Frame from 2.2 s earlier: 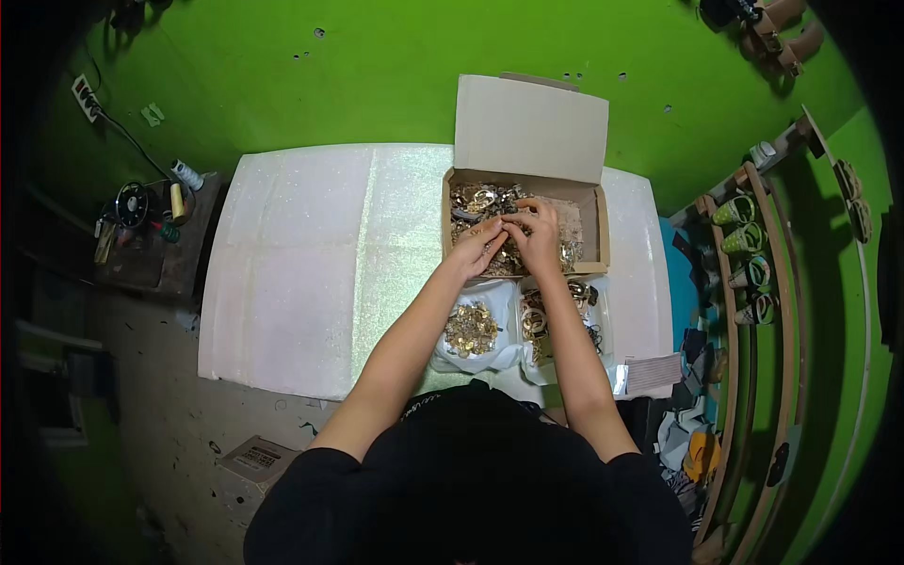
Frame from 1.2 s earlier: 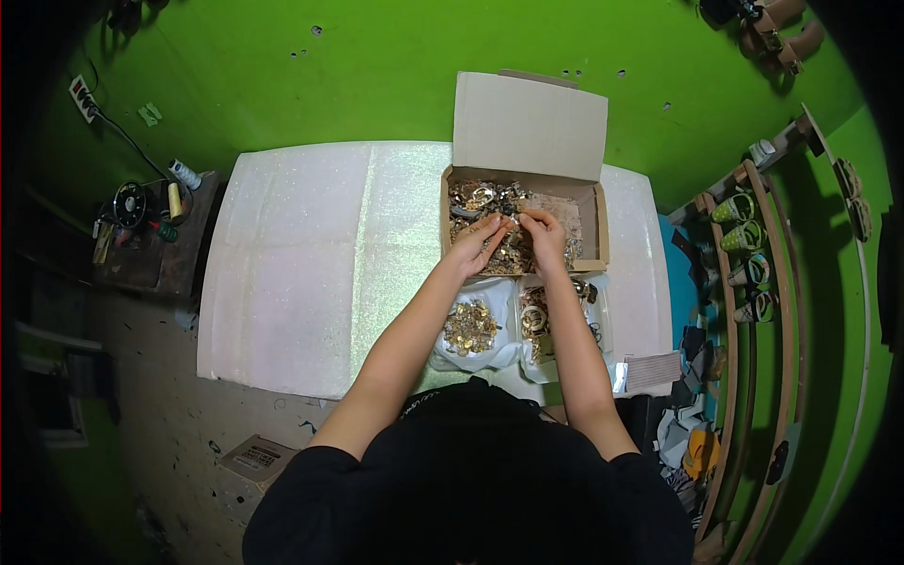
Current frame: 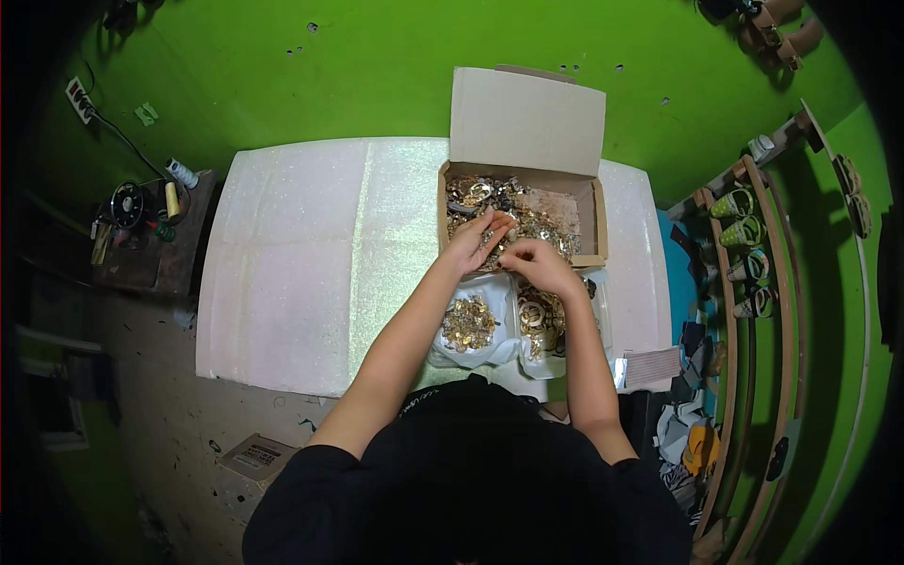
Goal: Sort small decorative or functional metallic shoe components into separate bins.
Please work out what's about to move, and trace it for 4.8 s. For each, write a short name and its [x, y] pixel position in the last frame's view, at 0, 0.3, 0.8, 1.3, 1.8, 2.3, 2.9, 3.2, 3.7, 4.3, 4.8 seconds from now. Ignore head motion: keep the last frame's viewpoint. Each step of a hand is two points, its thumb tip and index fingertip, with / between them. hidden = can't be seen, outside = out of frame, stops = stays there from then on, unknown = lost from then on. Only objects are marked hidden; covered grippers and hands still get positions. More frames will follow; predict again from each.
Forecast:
left hand: [489, 207]/[504, 216] [488, 207]/[505, 217] [483, 207]/[507, 211] [480, 208]/[505, 210] [480, 207]/[505, 209] [480, 208]/[505, 209] [478, 211]/[500, 209] [481, 208]/[501, 212] [473, 207]/[498, 206] [468, 206]/[490, 205] [469, 205]/[487, 209]
right hand: [509, 255]/[509, 253] [499, 240]/[499, 224] [488, 236]/[492, 229] [510, 224]/[503, 220] [507, 246]/[502, 243] [504, 271]/[502, 266] [487, 235]/[485, 228] [498, 225]/[493, 220] [527, 260]/[523, 254] [523, 272]/[520, 267] [480, 235]/[475, 216]

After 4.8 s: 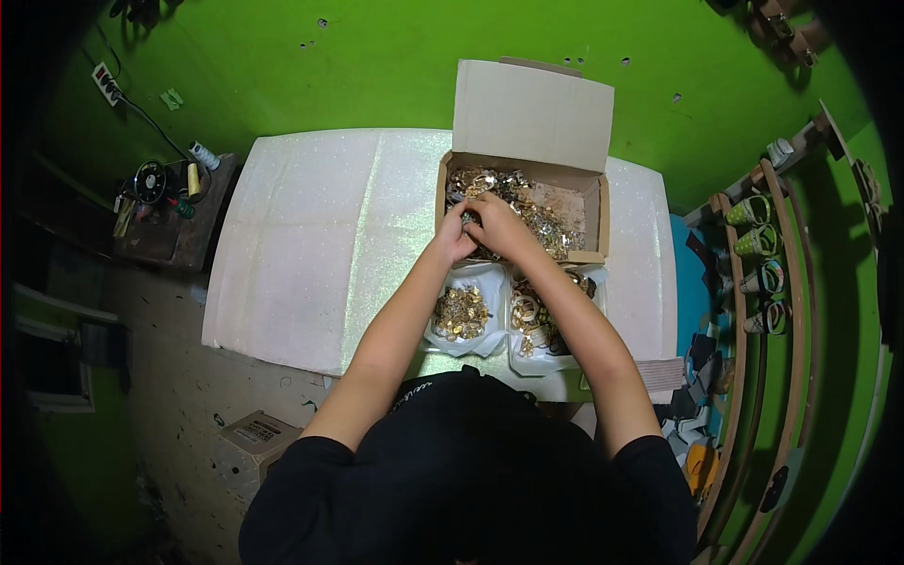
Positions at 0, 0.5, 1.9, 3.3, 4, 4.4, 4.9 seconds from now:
right hand: [473, 224]/[469, 205] [469, 227]/[467, 215] [492, 206]/[487, 203] [473, 225]/[472, 206] [487, 208]/[483, 204] [489, 264]/[481, 259] [495, 265]/[468, 285]

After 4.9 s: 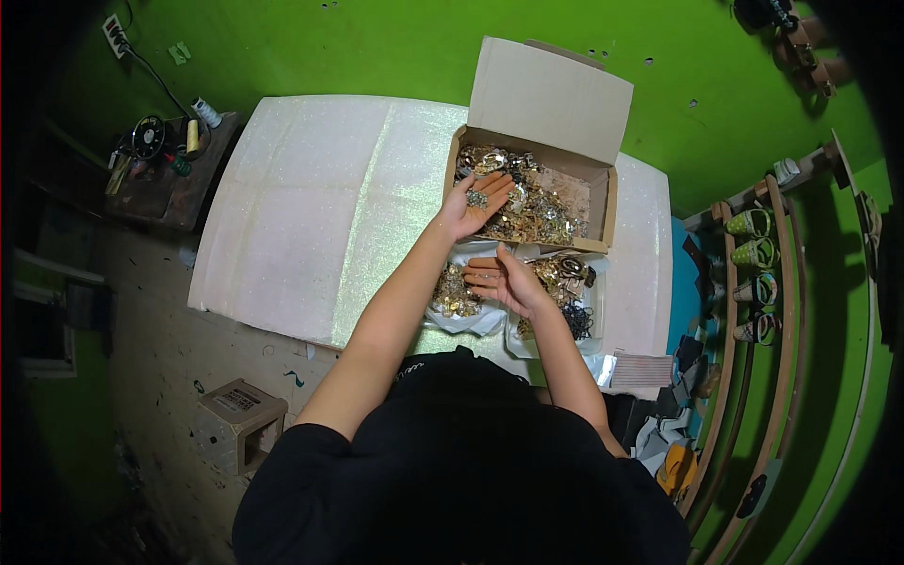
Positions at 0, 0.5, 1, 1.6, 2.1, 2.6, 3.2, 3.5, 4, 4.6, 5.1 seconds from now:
left hand: [471, 172]/[499, 175] [474, 173]/[501, 175] [485, 180]/[502, 181] [475, 172]/[493, 178] [476, 175]/[493, 179] [487, 176]/[499, 181] stops
right hand: [501, 244]/[472, 262] [504, 224]/[485, 232] [469, 178]/[470, 178] [484, 168]/[483, 178] [484, 197]/[481, 189] [503, 181]/[505, 175] [504, 182]/[506, 176] [503, 181]/[507, 179] [503, 185]/[509, 179] [503, 198]/[507, 194] [510, 189]/[510, 180]

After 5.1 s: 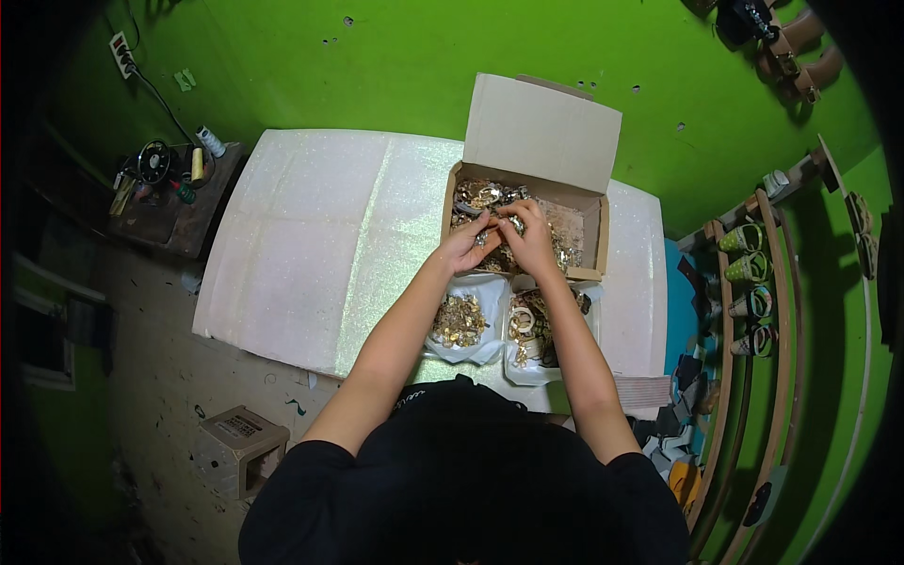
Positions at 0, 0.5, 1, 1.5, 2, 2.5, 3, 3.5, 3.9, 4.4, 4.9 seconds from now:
right hand: [505, 222]/[504, 213] [499, 217]/[502, 213] [495, 218]/[500, 215] [499, 214]/[504, 210] [507, 214]/[507, 209] [499, 221]/[503, 215] [504, 219]/[508, 215] [502, 222]/[504, 215] [488, 273]/[484, 276] [496, 241]/[494, 234] [481, 238]/[479, 227]

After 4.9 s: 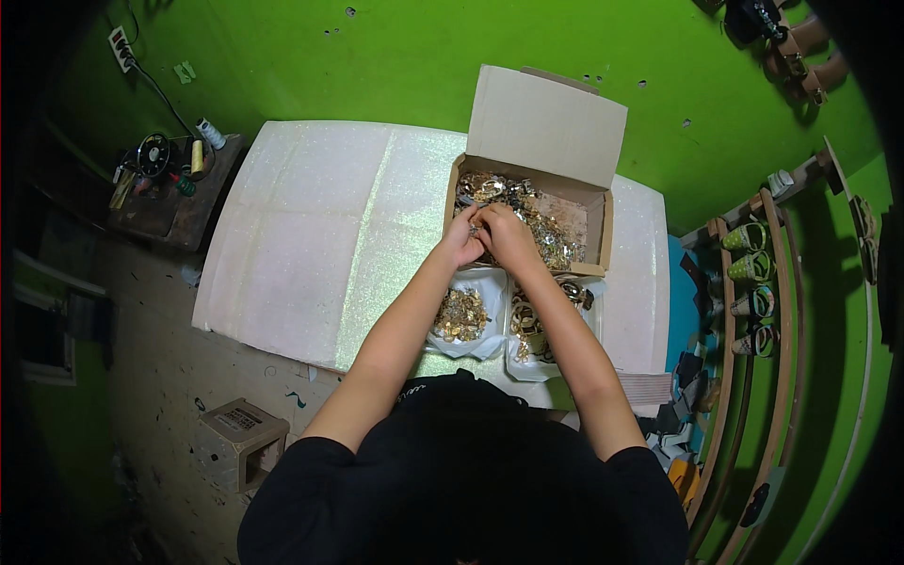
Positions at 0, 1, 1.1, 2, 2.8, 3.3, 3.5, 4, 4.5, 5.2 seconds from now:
left hand: [475, 203]/[488, 210] [488, 205]/[498, 207] [488, 205]/[498, 207] [486, 201]/[503, 209] [487, 202]/[503, 210] [491, 206]/[501, 211] stops
right hand: [484, 232]/[482, 220] [499, 212]/[503, 206] [499, 212]/[503, 206] [502, 238]/[502, 232] [510, 228]/[511, 216] [506, 212]/[509, 207] stops

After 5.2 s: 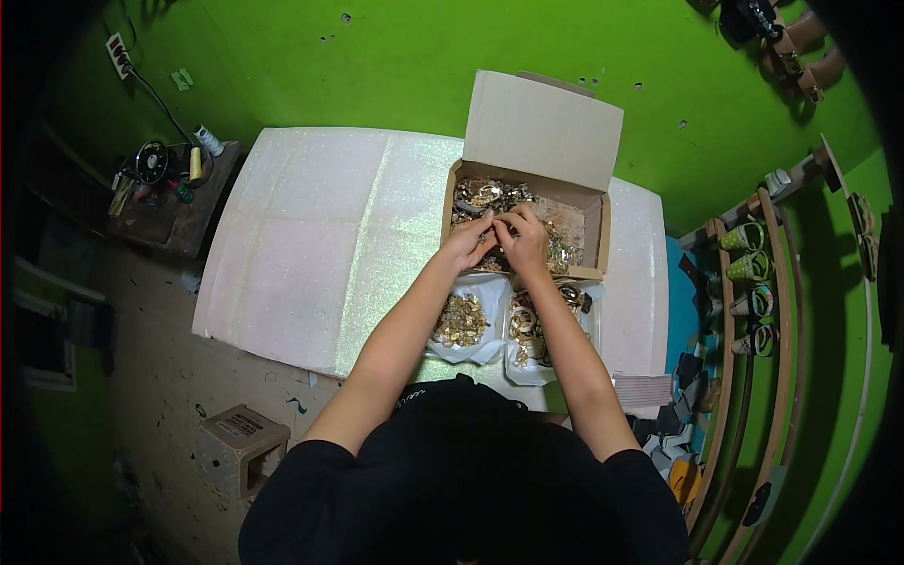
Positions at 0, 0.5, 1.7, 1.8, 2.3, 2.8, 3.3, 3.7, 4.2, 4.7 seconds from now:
right hand: [499, 223]/[503, 218] [502, 220]/[504, 215] [504, 219]/[506, 213] [506, 221]/[508, 217] [492, 263]/[488, 258] [483, 236]/[478, 225] [487, 219]/[487, 216] [501, 221]/[494, 215] [485, 254]/[481, 251] [471, 302]/[467, 294]

